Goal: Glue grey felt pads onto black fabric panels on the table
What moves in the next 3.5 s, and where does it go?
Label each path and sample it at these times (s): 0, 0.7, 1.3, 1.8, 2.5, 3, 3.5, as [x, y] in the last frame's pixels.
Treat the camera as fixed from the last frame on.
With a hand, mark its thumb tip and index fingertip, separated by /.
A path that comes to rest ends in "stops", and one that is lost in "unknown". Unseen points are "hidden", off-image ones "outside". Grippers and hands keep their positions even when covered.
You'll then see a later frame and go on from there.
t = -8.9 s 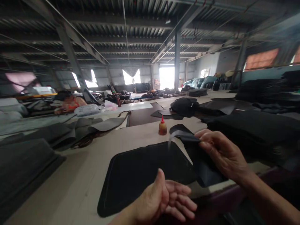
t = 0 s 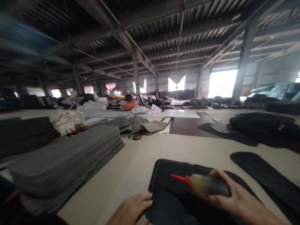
glue bottle with red nozzle: [204, 186] [173, 203] [168, 201] [164, 200] [168, 199] [173, 198] [162, 195]
left hand: [146, 220]/[154, 202] [148, 213]/[151, 197] [149, 216]/[152, 202] stops
right hand: [214, 195]/[208, 182] [179, 207]/[178, 195] [173, 203]/[170, 198] [168, 201]/[167, 202] [171, 200]/[171, 200] [176, 197]/[177, 196] [164, 196]/[163, 193]

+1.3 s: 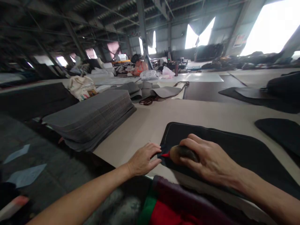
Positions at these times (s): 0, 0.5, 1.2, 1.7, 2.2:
glue bottle with red nozzle: [181, 155] [178, 154] [183, 153] [188, 153] [175, 149]
right hand: [184, 156]/[182, 153] [181, 155]/[179, 155] [183, 154]/[184, 154] [190, 153]/[190, 152] [177, 150]/[176, 148]

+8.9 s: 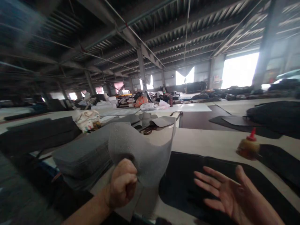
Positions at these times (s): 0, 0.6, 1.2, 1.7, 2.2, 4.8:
grey felt pad: [140, 153] [168, 192] [164, 190] [200, 166] [218, 178] [219, 187]
left hand: [133, 178]/[134, 185] outside [135, 206]/[125, 201] [145, 169]/[142, 166] [168, 171]/[164, 171] [170, 173]/[170, 169]
right hand: [226, 169]/[206, 168] [206, 161]/[209, 159] [191, 170]/[194, 169] [245, 152]/[248, 155] [284, 195]/[291, 201] [275, 195]/[277, 187]

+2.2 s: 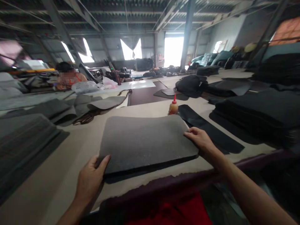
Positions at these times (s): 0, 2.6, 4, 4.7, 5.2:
grey felt pad: [146, 142] [147, 151] stops
left hand: [109, 156]/[107, 157] [111, 157]/[112, 153] [134, 144]/[134, 135] [128, 139]/[120, 132] [128, 140]/[121, 133]
right hand: [184, 133]/[187, 135] [181, 135]/[182, 130] [158, 139]/[161, 130] [160, 129]/[169, 122] [165, 137]/[168, 127]

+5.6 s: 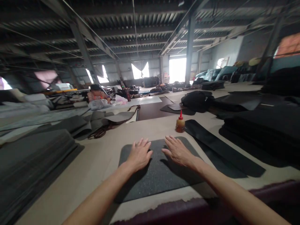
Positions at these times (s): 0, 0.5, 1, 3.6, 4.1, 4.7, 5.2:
black fabric panel: hidden hidden hidden [140, 147] [139, 140] [144, 131] [144, 130]
left hand: [151, 152]/[151, 144] [156, 154]/[153, 146] [128, 175]/[128, 162] [114, 147]/[115, 152] [113, 144]/[113, 140] [122, 132]/[121, 133] [121, 134]/[120, 131]
right hand: [163, 151]/[164, 140] [162, 152]/[163, 143] [196, 181]/[191, 162] [158, 131]/[159, 132] [159, 128]/[160, 123] [162, 123]/[165, 122] [163, 124]/[165, 121]

